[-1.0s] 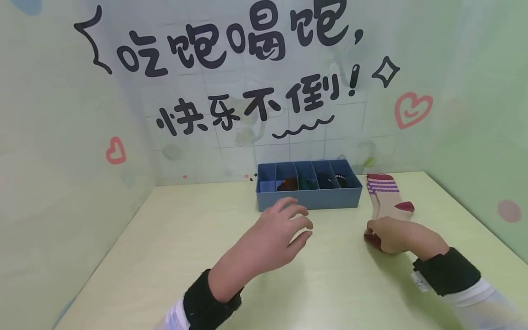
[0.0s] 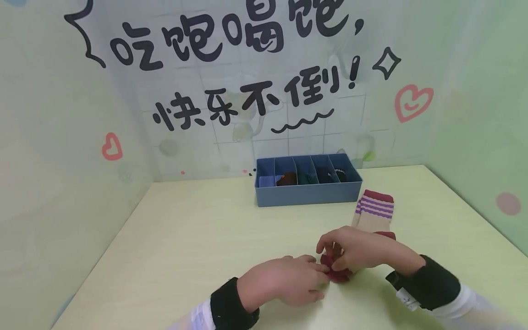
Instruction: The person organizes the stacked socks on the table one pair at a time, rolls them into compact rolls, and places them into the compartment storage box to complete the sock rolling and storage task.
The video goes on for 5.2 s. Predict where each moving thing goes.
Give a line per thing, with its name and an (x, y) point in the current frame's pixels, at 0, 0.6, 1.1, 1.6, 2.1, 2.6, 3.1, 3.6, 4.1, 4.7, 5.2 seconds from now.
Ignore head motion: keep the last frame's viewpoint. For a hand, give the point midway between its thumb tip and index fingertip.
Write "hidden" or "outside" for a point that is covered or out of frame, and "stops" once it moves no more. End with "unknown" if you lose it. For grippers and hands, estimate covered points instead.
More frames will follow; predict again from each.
beige sock pair with maroon tips and purple stripes: (367, 228) (365, 231) (341, 255) (317, 257) (318, 255) (314, 255) (316, 255) (314, 260) (307, 262) (298, 242) (300, 241)
left hand: (320, 286) (322, 283) (298, 282) (262, 256) (259, 249) (253, 252) (286, 263) (276, 253) (291, 248) (293, 251) (294, 284)
right hand: (321, 258) (315, 258) (346, 220) (358, 223) (363, 217) (360, 226) (353, 226) (354, 262) (329, 296) (309, 280) (308, 287)

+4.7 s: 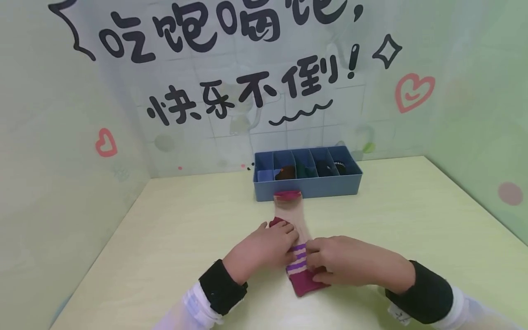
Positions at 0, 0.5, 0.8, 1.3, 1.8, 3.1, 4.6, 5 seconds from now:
left hand: (292, 245) (294, 278) (297, 288) (300, 283) (298, 277) (291, 270) (292, 266) (293, 264)
right hand: (309, 274) (307, 281) (306, 286) (310, 287) (308, 282) (309, 274) (308, 266) (310, 267)

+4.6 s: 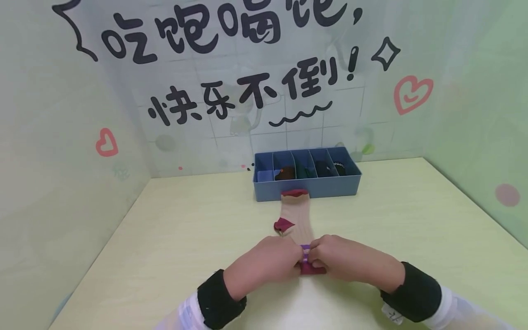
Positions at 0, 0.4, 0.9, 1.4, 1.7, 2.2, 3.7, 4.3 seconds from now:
left hand: (292, 266) (292, 264) (292, 263) (296, 270) (296, 283) (294, 277) (294, 274) (294, 266)
right hand: (307, 266) (309, 266) (308, 269) (305, 272) (311, 283) (311, 278) (312, 280) (305, 264)

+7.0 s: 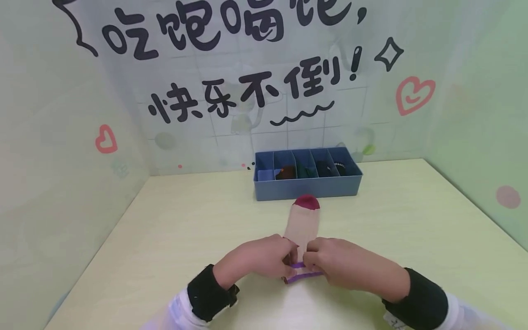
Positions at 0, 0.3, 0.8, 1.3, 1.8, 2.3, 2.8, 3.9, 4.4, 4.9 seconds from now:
left hand: (289, 268) (287, 266) (288, 266) (292, 263) (286, 258) (286, 254) (288, 256) (287, 246) (288, 250) (289, 262)
right hand: (307, 268) (304, 267) (303, 264) (303, 263) (299, 256) (301, 258) (304, 258) (305, 253) (305, 249) (312, 257)

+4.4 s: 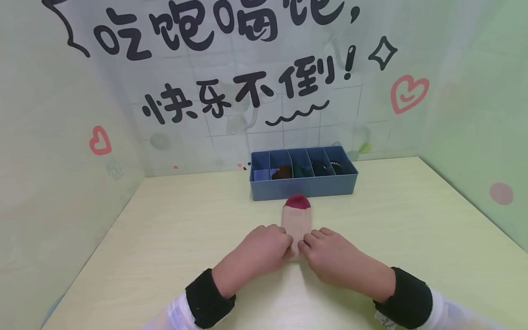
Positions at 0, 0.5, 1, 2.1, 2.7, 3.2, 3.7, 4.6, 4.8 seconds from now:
beige sock pair with maroon tips and purple stripes: (296, 233) (295, 240) (294, 245) (305, 246) (302, 247) stops
left hand: (284, 250) (285, 262) (287, 264) (292, 266) (289, 264) (288, 259) (291, 254) (290, 250) (293, 248)
right hand: (301, 249) (308, 257) (308, 256) (311, 266) (310, 262) (310, 266) (305, 255) (307, 256) (309, 255)

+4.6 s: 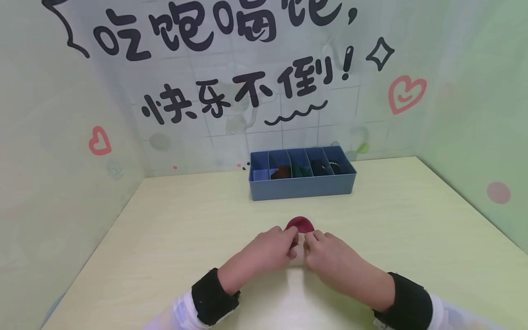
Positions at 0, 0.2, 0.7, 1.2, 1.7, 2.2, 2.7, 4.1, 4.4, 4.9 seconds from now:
beige sock pair with maroon tips and purple stripes: (300, 247) (301, 247) (301, 246) (301, 248) (296, 254) (303, 256) (303, 259) (309, 265) stops
right hand: (307, 254) (309, 253) (305, 254) (305, 254) (304, 260) (305, 260) (303, 260) (305, 267) (308, 266) (309, 260)

